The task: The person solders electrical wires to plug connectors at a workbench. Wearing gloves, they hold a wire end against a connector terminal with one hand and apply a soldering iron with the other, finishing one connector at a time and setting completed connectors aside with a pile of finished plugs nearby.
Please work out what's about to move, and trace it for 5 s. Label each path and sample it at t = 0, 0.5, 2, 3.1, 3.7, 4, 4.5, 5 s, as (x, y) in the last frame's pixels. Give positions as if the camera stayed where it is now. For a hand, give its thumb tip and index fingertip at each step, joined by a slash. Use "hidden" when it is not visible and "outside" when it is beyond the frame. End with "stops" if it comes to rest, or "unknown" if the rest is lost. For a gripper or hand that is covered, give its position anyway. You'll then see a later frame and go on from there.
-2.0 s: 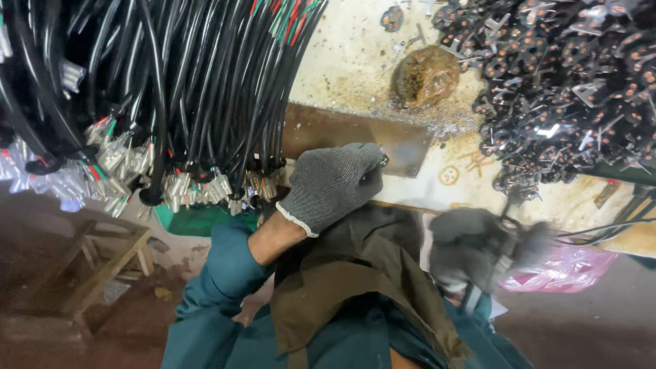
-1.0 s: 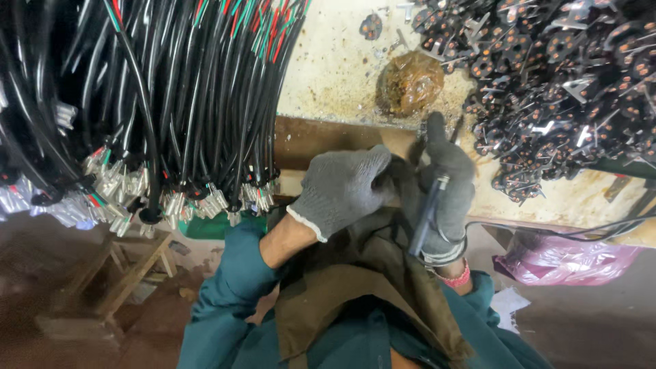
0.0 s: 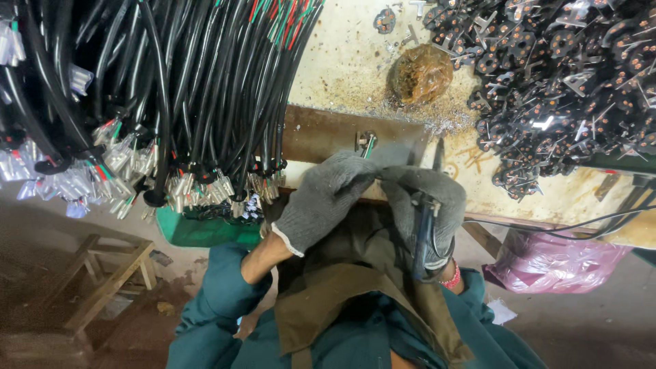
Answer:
soldering iron with dark blue handle: (426, 211) (440, 198) (435, 208) (425, 198) (428, 197) (428, 196) (433, 227) (421, 223)
black cable with red and green wires: (361, 167) (367, 170) (352, 158) (381, 163) stops
round black plug connector: (365, 140) (373, 146) (363, 135) (391, 156) (393, 158) (393, 157) stops
left hand: (371, 181)/(374, 166) (373, 186)/(371, 174) (365, 165)/(360, 158) (378, 170)/(380, 157) (383, 163)/(376, 156) (387, 161)/(379, 155) (387, 161)/(379, 155) (386, 163)/(376, 163)
right hand: (391, 184)/(392, 178) (397, 184)/(427, 161) (402, 176)/(404, 160) (391, 178)/(397, 150) (391, 177)/(399, 149) (391, 173)/(399, 147) (415, 195)/(420, 184) (403, 203)/(407, 193)

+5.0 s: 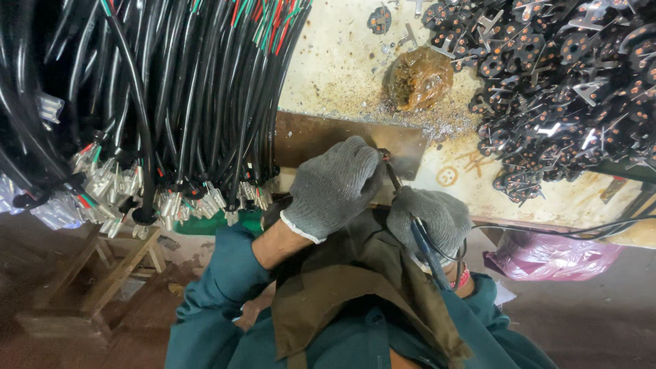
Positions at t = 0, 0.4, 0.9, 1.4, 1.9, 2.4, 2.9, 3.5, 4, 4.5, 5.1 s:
soldering iron with dark blue handle: (417, 223) (420, 223) (421, 222) (414, 223) (412, 223) (485, 252) (470, 170) (434, 197) (390, 224) (488, 252) (414, 194)
black cable with red and green wires: (376, 162) (377, 163) hidden hidden hidden (348, 153) (356, 150) (355, 150) (358, 151) (358, 151) (405, 162)
round black plug connector: (383, 156) (383, 155) (383, 154) (383, 155) (381, 153) (355, 151) (359, 148) (360, 148) (362, 148) (362, 148) hidden
left hand: (381, 164)/(370, 165) (383, 166)/(372, 164) (379, 170)/(373, 159) (377, 174)/(373, 161) (373, 165)/(367, 160) (354, 163)/(349, 164) (351, 151)/(343, 160) (351, 151)/(343, 157) (356, 158)/(345, 161) (355, 158)/(349, 160) (382, 191)/(374, 168)
right hand: (398, 203)/(402, 193) (396, 202)/(403, 194) (397, 202)/(408, 194) (395, 196)/(402, 191) (393, 200)/(396, 191) (453, 210)/(461, 185) (466, 107)/(493, 107) (403, 164)/(420, 147) (398, 188)/(392, 172) (482, 194)/(497, 186) (396, 170)/(415, 157)

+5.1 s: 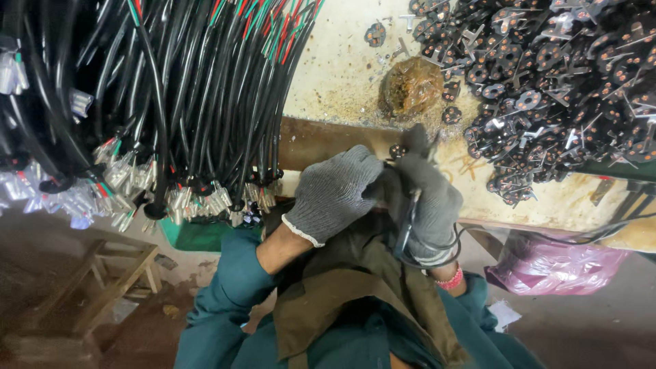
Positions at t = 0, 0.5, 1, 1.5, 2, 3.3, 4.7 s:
soldering iron with dark blue handle: (414, 200) (460, 207) (446, 191) (441, 231) (471, 233) (429, 209) (444, 204)
black cable with red and green wires: (404, 163) (479, 170) hidden hidden hidden hidden hidden
black cable with red and green wires: hidden hidden (256, 114) (346, 211) (357, 191) (367, 204) (367, 124)
left hand: (383, 198)/(375, 176) (418, 240)/(444, 208) (249, 114)/(247, 107) (358, 161)/(365, 135) (360, 203)/(359, 194) (364, 212)/(369, 214) (382, 129)/(373, 120)
right hand: (396, 178)/(413, 164) (418, 184)/(449, 166) (421, 162)/(450, 153) (412, 189)/(435, 176) (421, 189)/(444, 179) (383, 212)/(413, 176) (400, 170)/(438, 157)

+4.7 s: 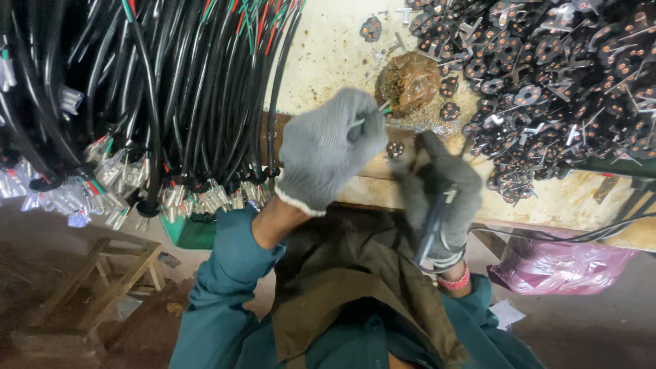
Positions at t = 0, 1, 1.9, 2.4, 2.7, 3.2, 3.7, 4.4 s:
soldering iron with dark blue handle: (444, 202) (430, 232) (417, 228) (419, 225) (411, 226) (413, 224) (435, 227) (446, 207)
round black plug connector: (395, 150) (395, 150) (376, 152) (376, 154) (377, 151) (375, 152) (375, 153) (379, 162)
black cable with red and green wires: (364, 120) (370, 165) (369, 171) (369, 170) (368, 172) (369, 171) (369, 172) (369, 177)
left hand: (379, 125)/(370, 116) (368, 174)/(367, 164) (374, 179)/(374, 167) (373, 177)/(375, 159) (372, 180)/(374, 162) (375, 178)/(376, 162) (374, 176)/(376, 162) (376, 176)/(370, 172)
right hand: (399, 167)/(438, 154) (415, 197)/(418, 196) (399, 205)/(403, 198) (401, 198)/(406, 192) (386, 210)/(394, 201) (390, 209)/(401, 198) (406, 196)/(418, 187) (413, 183)/(430, 173)

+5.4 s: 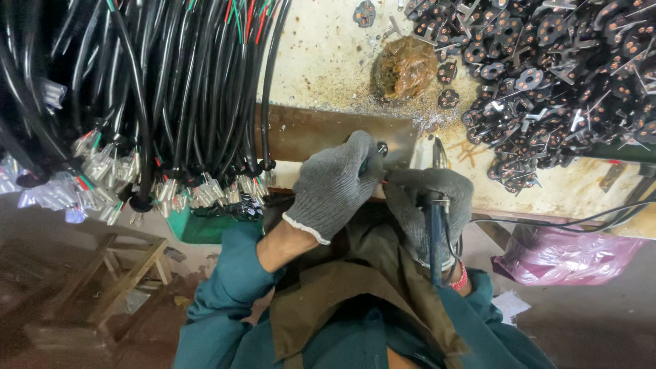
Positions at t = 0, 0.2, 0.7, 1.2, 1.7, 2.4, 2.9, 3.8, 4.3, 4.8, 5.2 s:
soldering iron with dark blue handle: (436, 208) (433, 204) (453, 195) (464, 192) (419, 199) (421, 194) (429, 186) (427, 217) (410, 221) (419, 222) (410, 222)
round black plug connector: (381, 149) (380, 155) (393, 158) (371, 47) (376, 157) (387, 159) (387, 156) stops
black cable with red and green wires: (369, 170) (368, 172) (385, 171) (376, 77) (367, 176) (377, 163) (377, 161) (375, 163) (283, 191) stops
left hand: (382, 160)/(368, 154) (372, 183)/(364, 161) (384, 182)/(387, 173) (387, 82)/(378, 76) (372, 180)/(368, 172) (376, 169)/(371, 156) (376, 166)/(371, 150) (378, 166)/(374, 149) (376, 176)/(375, 158) (376, 173)/(378, 154) (373, 176)/(375, 160)
right hand: (389, 184)/(397, 176) (386, 182)/(389, 174) (406, 179)/(434, 167) (423, 160)/(468, 151) (387, 186)/(394, 154) (386, 175)/(390, 148) (386, 172)/(389, 148) (402, 186)/(409, 185) (389, 217)/(399, 197) (394, 198)/(403, 191) (391, 211)/(398, 197)

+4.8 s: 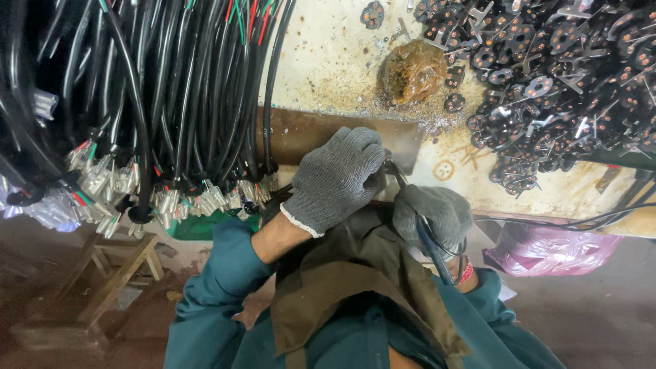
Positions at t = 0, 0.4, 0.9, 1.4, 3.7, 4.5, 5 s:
soldering iron with dark blue handle: (421, 223) (412, 224) (420, 216) (454, 201) (455, 180) (423, 212) (486, 214)
round black plug connector: (386, 156) (385, 158) (387, 157) (354, 147) hidden hidden hidden
black cable with red and green wires: (283, 193) (282, 193) (282, 191) (345, 155) hidden hidden hidden
black cable with red and green wires: hidden hidden hidden hidden hidden (371, 223) (368, 186)
left hand: (378, 174)/(381, 156) (374, 177)/(377, 162) (376, 177)/(377, 157) (348, 153)/(344, 148) (441, 123)/(544, 129) (404, 163)/(415, 140) (366, 197)/(365, 185)
right hand: (396, 199)/(405, 193) (392, 212)/(400, 200) (397, 206)/(402, 193) (427, 192)/(446, 176) (418, 171)/(439, 162) (389, 177)/(396, 162) (448, 176)/(445, 169)

